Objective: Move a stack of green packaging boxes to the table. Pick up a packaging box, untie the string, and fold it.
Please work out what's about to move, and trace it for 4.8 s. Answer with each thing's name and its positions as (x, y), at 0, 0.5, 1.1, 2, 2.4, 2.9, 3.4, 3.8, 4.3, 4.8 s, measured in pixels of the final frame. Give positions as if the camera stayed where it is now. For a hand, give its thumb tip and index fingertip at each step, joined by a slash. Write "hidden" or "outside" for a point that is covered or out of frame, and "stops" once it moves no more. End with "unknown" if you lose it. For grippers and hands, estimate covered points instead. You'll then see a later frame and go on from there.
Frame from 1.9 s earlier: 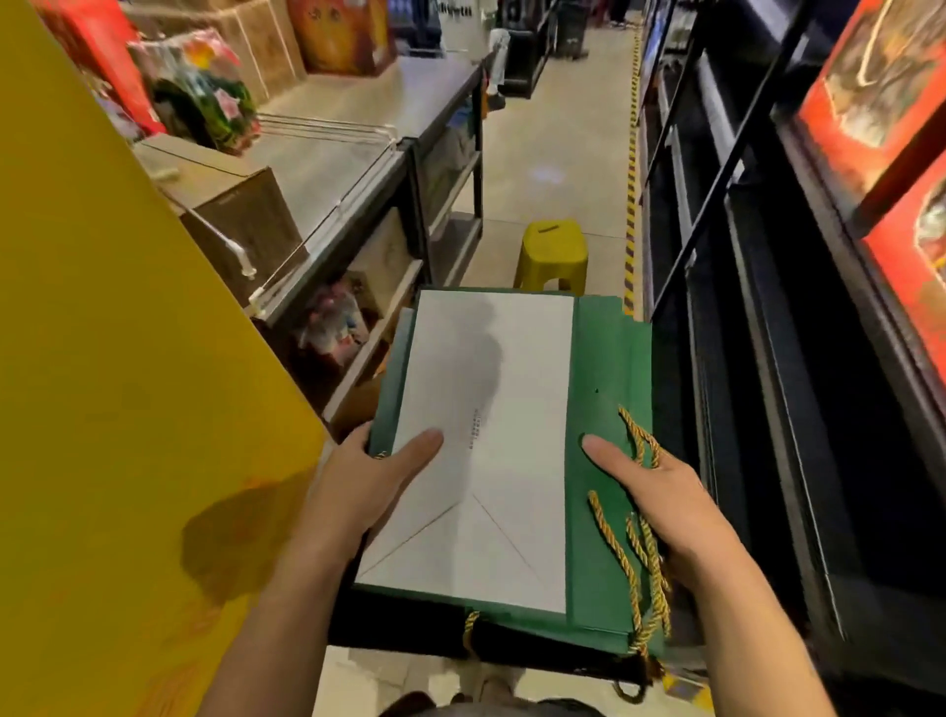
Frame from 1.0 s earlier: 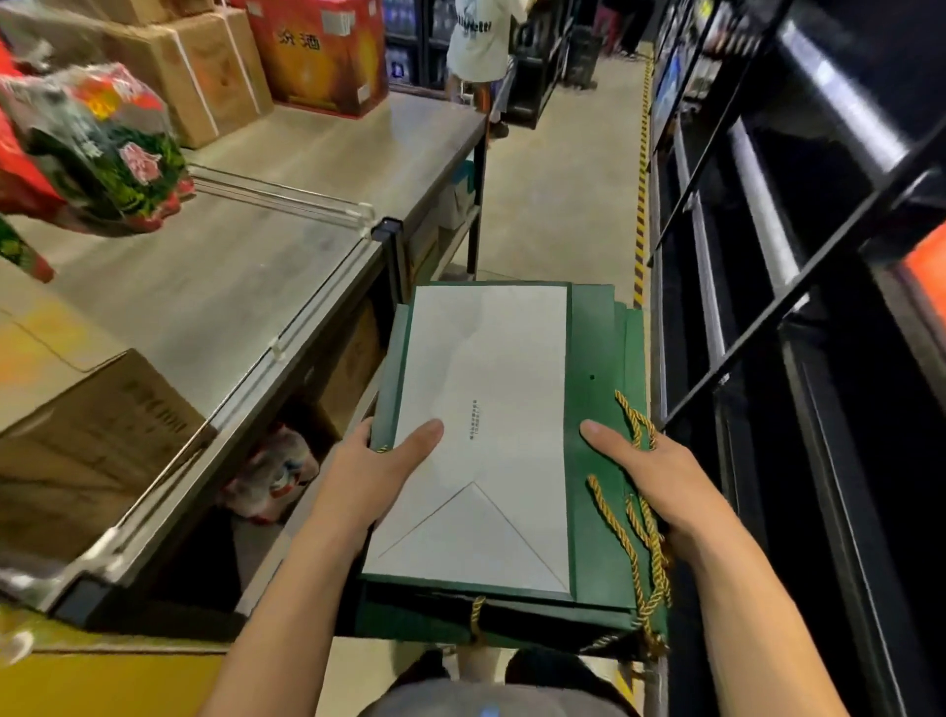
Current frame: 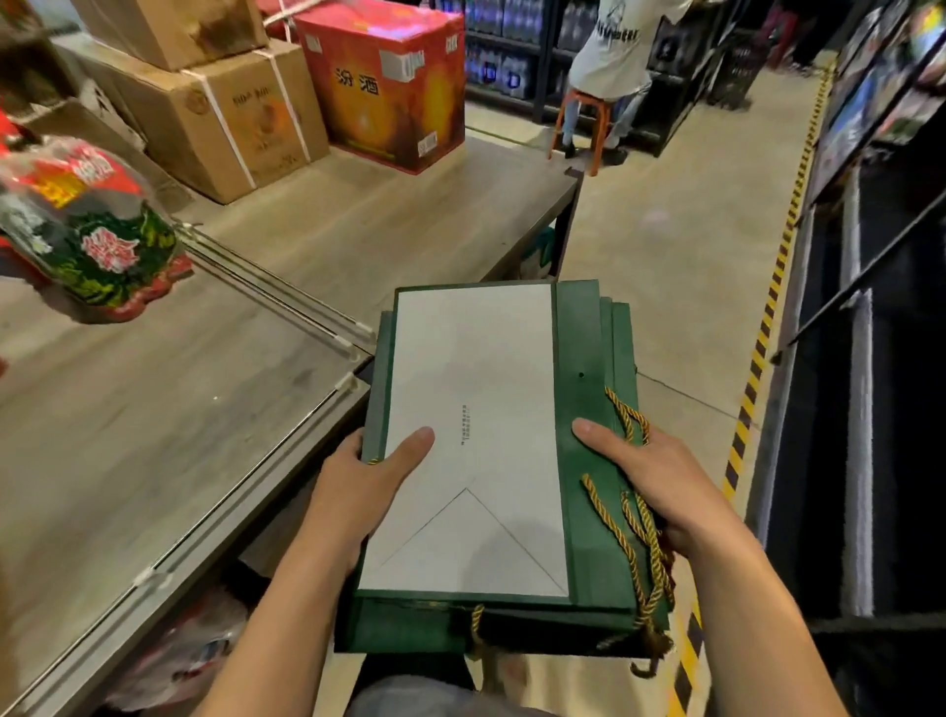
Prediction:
stack of green gift bags: (501, 461) (473, 288) (473, 197) (498, 151) (498, 158) (499, 156) (481, 168) stops
green gift bag with gold rope handles: (492, 438) (464, 262) (465, 175) (490, 131) (489, 137) (489, 138) (491, 130) (460, 102) (392, 182) (395, 257)
left hand: (429, 429)/(400, 426) (419, 251)/(403, 265) (429, 170)/(413, 188) (475, 136)/(459, 158) (476, 139)/(462, 168) (471, 140)/(439, 160) (470, 141)/(452, 149) (445, 129)/(426, 137) (368, 194)/(342, 202) (379, 264)/(355, 266)
right hand: (575, 425)/(585, 414) (522, 243)/(534, 252) (508, 153)/(518, 166) (512, 103)/(510, 115) (505, 111)/(508, 126) (500, 111)/(512, 104) (505, 103)/(508, 93) (488, 85)/(489, 64) (422, 167)/(423, 151) (415, 238)/(412, 226)

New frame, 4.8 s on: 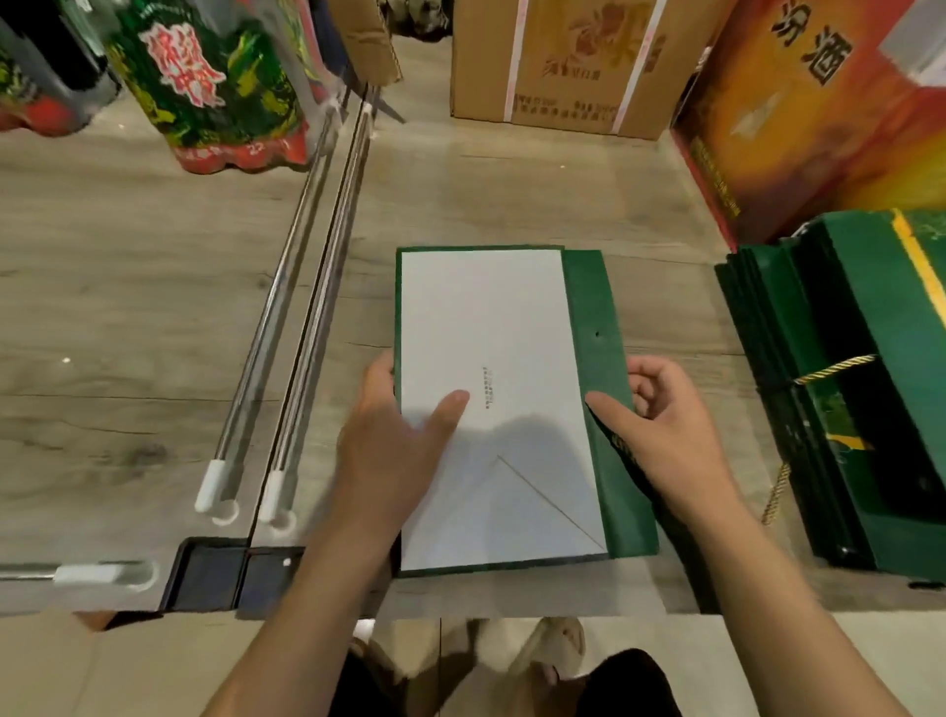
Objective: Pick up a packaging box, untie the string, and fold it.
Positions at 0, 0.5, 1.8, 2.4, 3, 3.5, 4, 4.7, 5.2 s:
green gift bag with gold rope handles: (511, 402) (509, 430) (501, 421) (510, 427) (507, 423) (507, 422) (507, 424) (500, 411) (504, 402)
left hand: (460, 395)/(420, 361) (451, 411)/(416, 388) (448, 387)/(387, 369) (564, 396)/(564, 399) (555, 347)/(548, 361) (536, 316)/(543, 333) (565, 334)/(568, 342) (545, 337)/(546, 339) (559, 310)/(563, 312)
right hand: (589, 400)/(610, 371) (597, 418)/(608, 391) (599, 407)/(588, 408) (640, 372)/(632, 364) (623, 326)/(624, 327) (608, 331)/(603, 326) (580, 337)/(572, 337) (577, 322)/(578, 338) (579, 309)/(579, 324)

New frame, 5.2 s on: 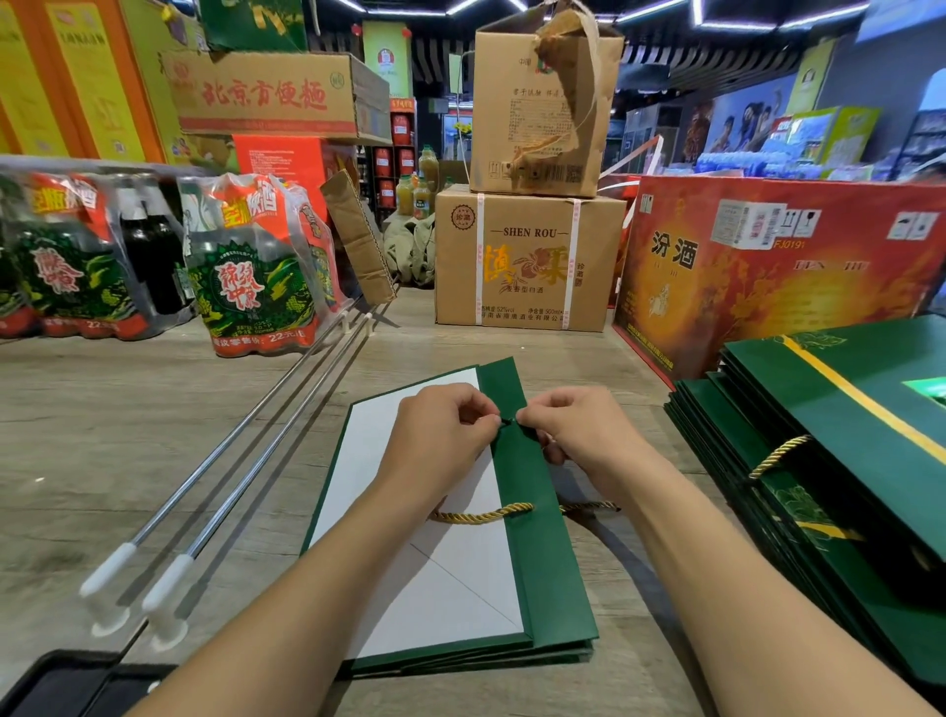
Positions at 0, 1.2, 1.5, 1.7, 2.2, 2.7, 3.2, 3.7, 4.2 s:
green gift bag with gold rope handles: (451, 514) (459, 500) (454, 501) (454, 502) (456, 501) (485, 478) (504, 452) (487, 385) (514, 393)
left hand: (495, 412)/(500, 414) (503, 389)/(507, 379) (489, 397)/(503, 384) (479, 388)/(494, 380) (491, 393)/(494, 394) (482, 384)/(475, 411) (432, 377)/(391, 373) (397, 359)/(394, 353) (375, 323)/(402, 349)
right hand: (518, 417)/(518, 427) (507, 396)/(506, 394) (511, 402)/(487, 394) (508, 388)/(487, 386) (516, 402)/(514, 425) (547, 373)/(536, 391) (582, 360)/(573, 371) (577, 361)/(569, 371) (600, 376)/(582, 356)

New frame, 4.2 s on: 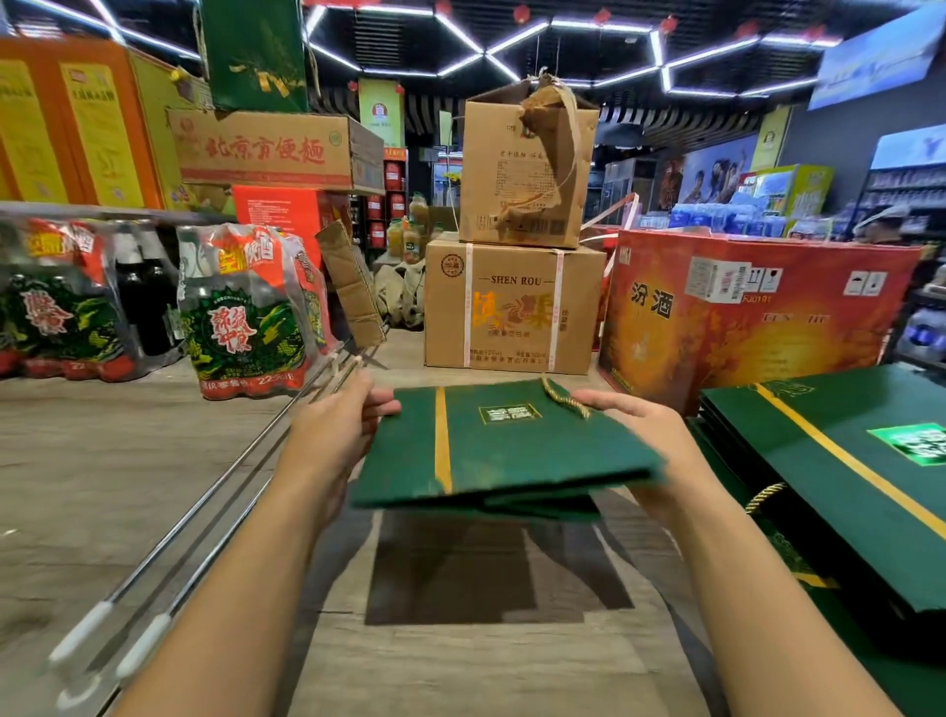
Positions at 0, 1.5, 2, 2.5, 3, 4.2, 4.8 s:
green gift bag with gold rope handles: (503, 441) (473, 541) (472, 542) (474, 542) (475, 542) (458, 561) (456, 558)
left hand: (368, 372)/(393, 396) (494, 514)/(507, 514) (479, 447)/(481, 468) (499, 463)/(504, 467) (487, 457)/(492, 457) (491, 447)/(493, 443) (493, 445)/(495, 445)
right hand: (586, 424)/(568, 405) (511, 468)/(541, 499) (490, 475)/(498, 484) (491, 448)/(488, 444) (548, 459)/(538, 472) (508, 457)/(508, 470) (515, 444)/(492, 442)

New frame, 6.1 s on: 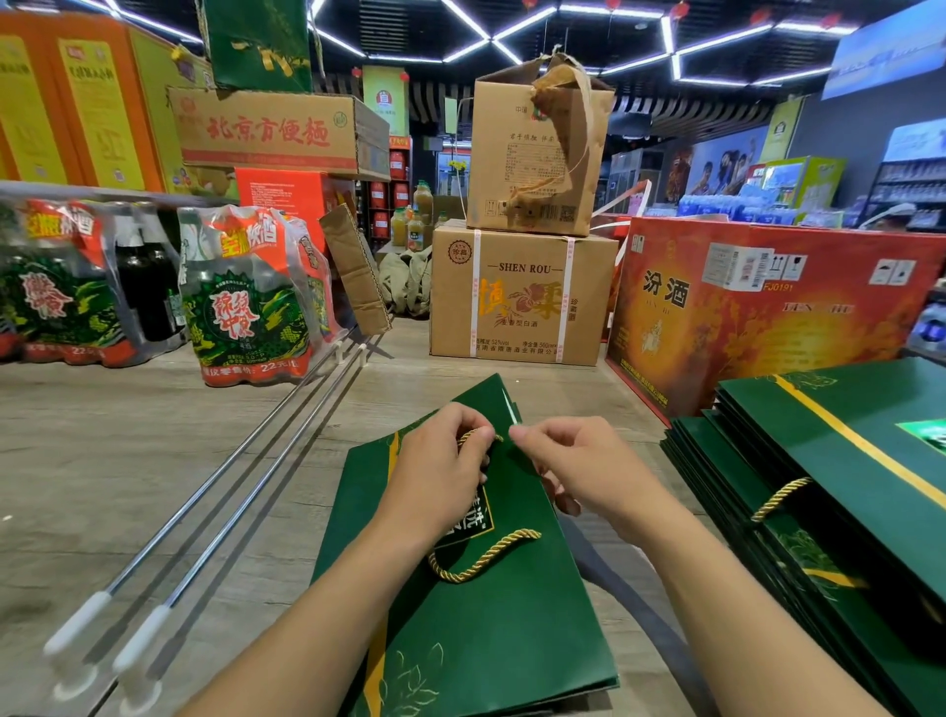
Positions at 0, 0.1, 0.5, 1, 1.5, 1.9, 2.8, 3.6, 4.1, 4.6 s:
green gift bag with gold rope handles: (466, 547) (462, 548) (484, 529) (499, 522) (510, 478) (500, 519) (501, 539) (433, 470) (68, 390) outside
left hand: (487, 423)/(491, 430) (488, 426)/(484, 429) (489, 450)/(482, 468) (459, 450)/(450, 452) (446, 446)/(406, 454) (453, 481)/(431, 436) (453, 520)/(368, 508) (383, 529)/(297, 446) outside outside
right hand: (514, 432)/(518, 466) (515, 446)/(516, 470) (548, 432)/(547, 457) (564, 427)/(556, 435) (598, 416)/(588, 415) (516, 467)/(528, 435) (562, 506)/(593, 528) (519, 492)/(517, 460) (178, 429)/(188, 388) outside/(99, 446)

